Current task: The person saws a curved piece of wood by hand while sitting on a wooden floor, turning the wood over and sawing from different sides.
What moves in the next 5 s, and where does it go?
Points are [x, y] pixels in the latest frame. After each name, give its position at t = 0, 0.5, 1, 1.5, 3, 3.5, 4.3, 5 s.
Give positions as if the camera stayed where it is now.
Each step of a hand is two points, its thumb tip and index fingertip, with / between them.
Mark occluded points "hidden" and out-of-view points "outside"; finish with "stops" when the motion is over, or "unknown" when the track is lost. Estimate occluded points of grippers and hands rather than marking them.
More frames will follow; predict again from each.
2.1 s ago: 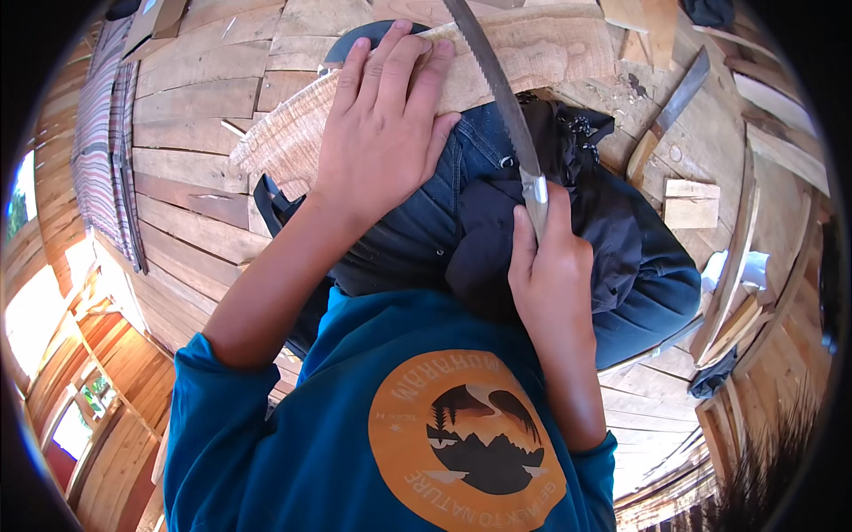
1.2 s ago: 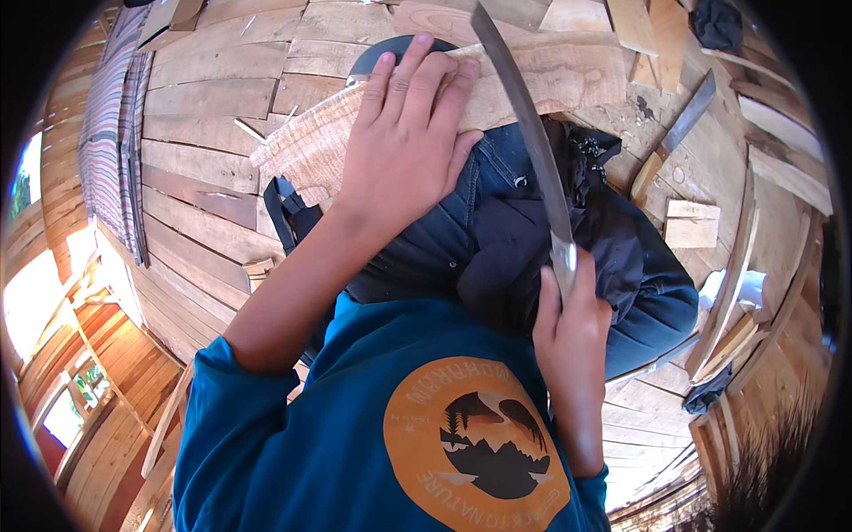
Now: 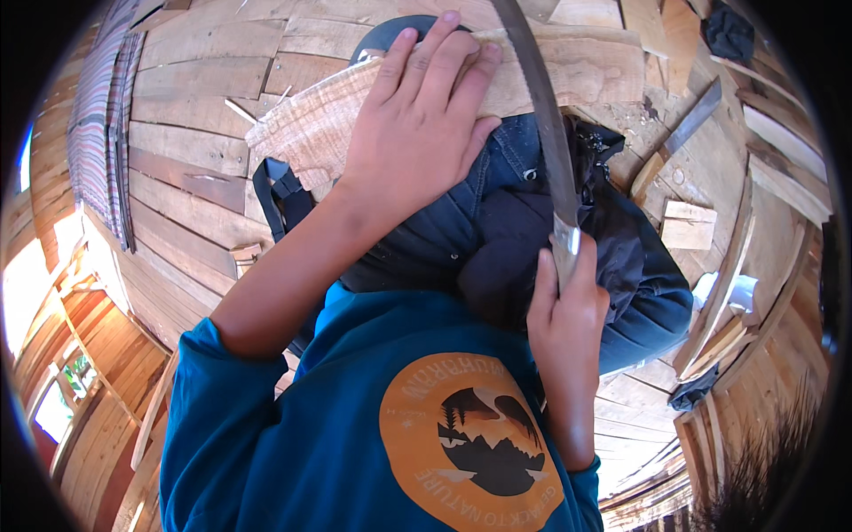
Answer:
long-handled hand saw: [566, 235] [552, 172] [576, 277] [552, 187] [562, 227] [571, 229] [555, 164] [563, 179]
right hand: [545, 255]/[560, 228] [534, 205]/[549, 178] [555, 282]/[574, 253] [536, 214]/[552, 188] [545, 247]/[559, 222] [553, 248]/[567, 221] [544, 194]/[557, 170] [548, 204]/[560, 185]

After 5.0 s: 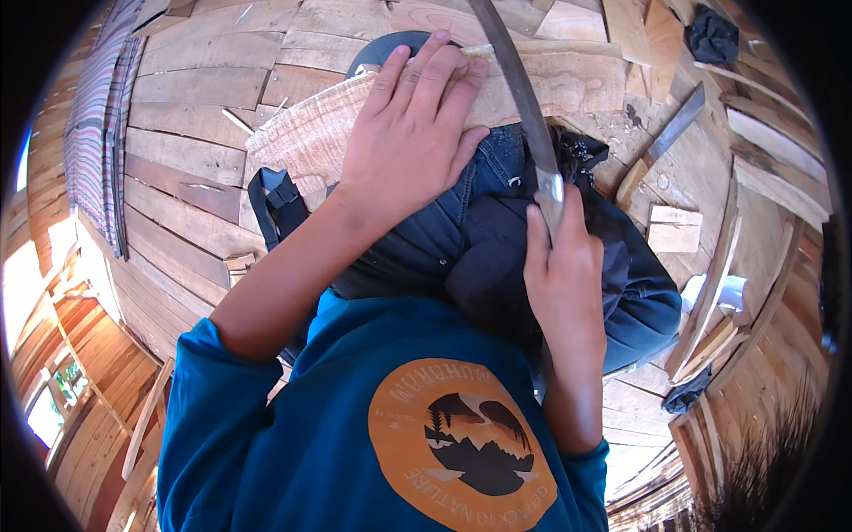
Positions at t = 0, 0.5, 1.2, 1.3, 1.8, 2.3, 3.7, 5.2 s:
long-handled hand saw: [550, 185] [559, 242] [560, 238] [559, 251] [549, 179] [566, 271] [554, 209] [557, 246]
right hand: [536, 209]/[547, 191] [541, 257]/[554, 231] [541, 256]/[552, 234] [542, 265]/[554, 244] [533, 204]/[544, 181] [545, 266]/[555, 242] [532, 230]/[544, 229] [534, 257]/[548, 249]

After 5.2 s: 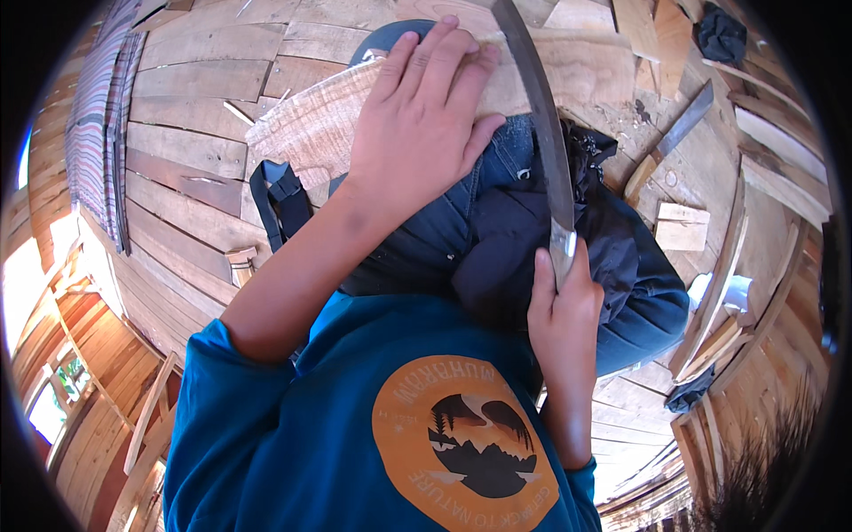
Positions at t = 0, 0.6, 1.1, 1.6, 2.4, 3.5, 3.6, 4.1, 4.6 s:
long-handled hand saw: [563, 241] [571, 267] [561, 183] [566, 242] [562, 192] [541, 153] [563, 246] [553, 169] [561, 215]
right hand: [540, 252]/[554, 244] [545, 255]/[558, 243] [537, 202]/[550, 200] [543, 237]/[554, 228] [538, 202]/[548, 195] [533, 188]/[543, 190] [542, 232]/[551, 224] [537, 197]/[547, 189] [541, 228]/[551, 222]

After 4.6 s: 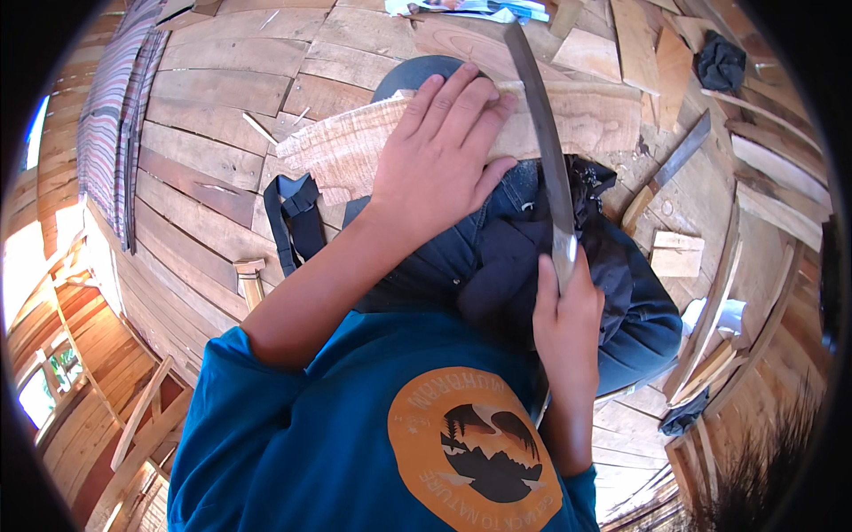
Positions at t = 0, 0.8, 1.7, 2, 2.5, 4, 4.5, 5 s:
long-handled hand saw: [564, 245] [567, 238] [569, 267] [564, 236] [564, 199] [538, 200] [545, 213] [534, 182]
pale rough-edged wooden board: [459, 126] [458, 121] [461, 130] [460, 129] [459, 121] [481, 119] [476, 131] [480, 120]
left hand: [513, 164]/[515, 106] [510, 156]/[513, 100] [513, 155]/[513, 100] [509, 161]/[510, 106] [513, 157]/[512, 103] [500, 156]/[505, 97] [501, 166]/[511, 107] [491, 163]/[509, 105]
right hand: [546, 256]/[554, 251] [549, 244]/[558, 240] [547, 259]/[557, 246] [545, 254]/[557, 241] [547, 220]/[558, 221] [539, 354]/[541, 367] [538, 369]/[541, 382] [536, 340]/[539, 355]

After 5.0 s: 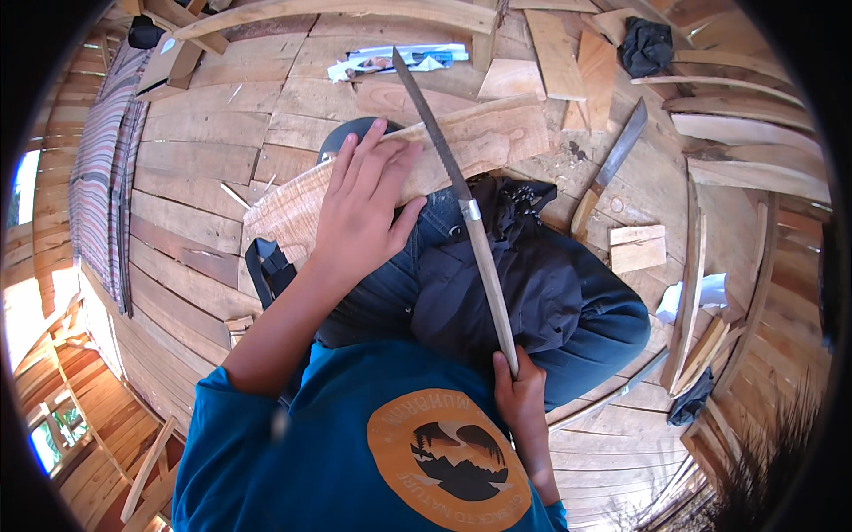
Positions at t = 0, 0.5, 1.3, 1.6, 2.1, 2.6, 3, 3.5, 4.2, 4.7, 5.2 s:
long-handled hand saw: [470, 210] [466, 210] [702, 236] [753, 247] [776, 223] [764, 209] [738, 156] [698, 109] [682, 197] [472, 228] [462, 210]
pale rough-edged wooden board: [399, 166] [390, 174] [517, 184] [570, 200] [646, 186] [622, 197] [581, 189] [527, 244] [433, 162] [417, 149] [413, 138]
left hand: [417, 200]/[419, 148] [326, 228]/[290, 196] [413, 215]/[396, 186] [449, 218]/[428, 187] [563, 257]/[546, 243] [572, 336]/[591, 270] [565, 355]/[590, 268] [430, 169]/[519, 130] [382, 171]/[352, 151] [389, 178]/[341, 162] [382, 166]/[332, 153]
right hand: [497, 352]/[505, 366] [499, 352]/[506, 364] [612, 368]/[595, 380] [617, 343]/[602, 349] [614, 288]/[622, 295] [598, 266]/[623, 274] [592, 289]/[620, 279] [592, 318]/[609, 288] [624, 347]/[610, 361] [513, 355]/[522, 364] [513, 340]/[525, 350]

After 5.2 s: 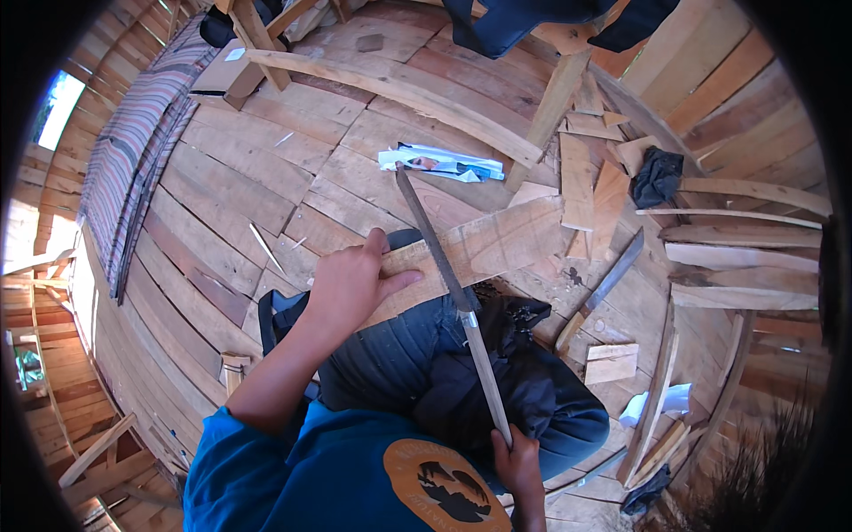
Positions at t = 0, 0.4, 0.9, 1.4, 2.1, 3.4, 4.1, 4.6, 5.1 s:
long-handled hand saw: [469, 319] [465, 305] [465, 304] [470, 298] [476, 274] [492, 345] [489, 347] [478, 321] [485, 327]
pale rough-edged wooden board: [449, 259] [453, 258] [454, 261] [458, 262] [467, 258] [466, 244] [466, 246] [461, 251] [462, 259]
left hand: [418, 278]/[377, 253] [423, 279]/[388, 253] [419, 266]/[389, 254] [404, 236]/[389, 248] [400, 224]/[391, 240] [403, 217]/[393, 235] [404, 215]/[393, 235] stops
right hand: [493, 432]/[501, 442] [487, 423]/[495, 433] [484, 422]/[490, 433] [486, 426]/[490, 436] [486, 417]/[490, 406] [483, 386]/[484, 374] [483, 385]/[484, 377] [475, 366]/[476, 367] [474, 369]/[477, 367]

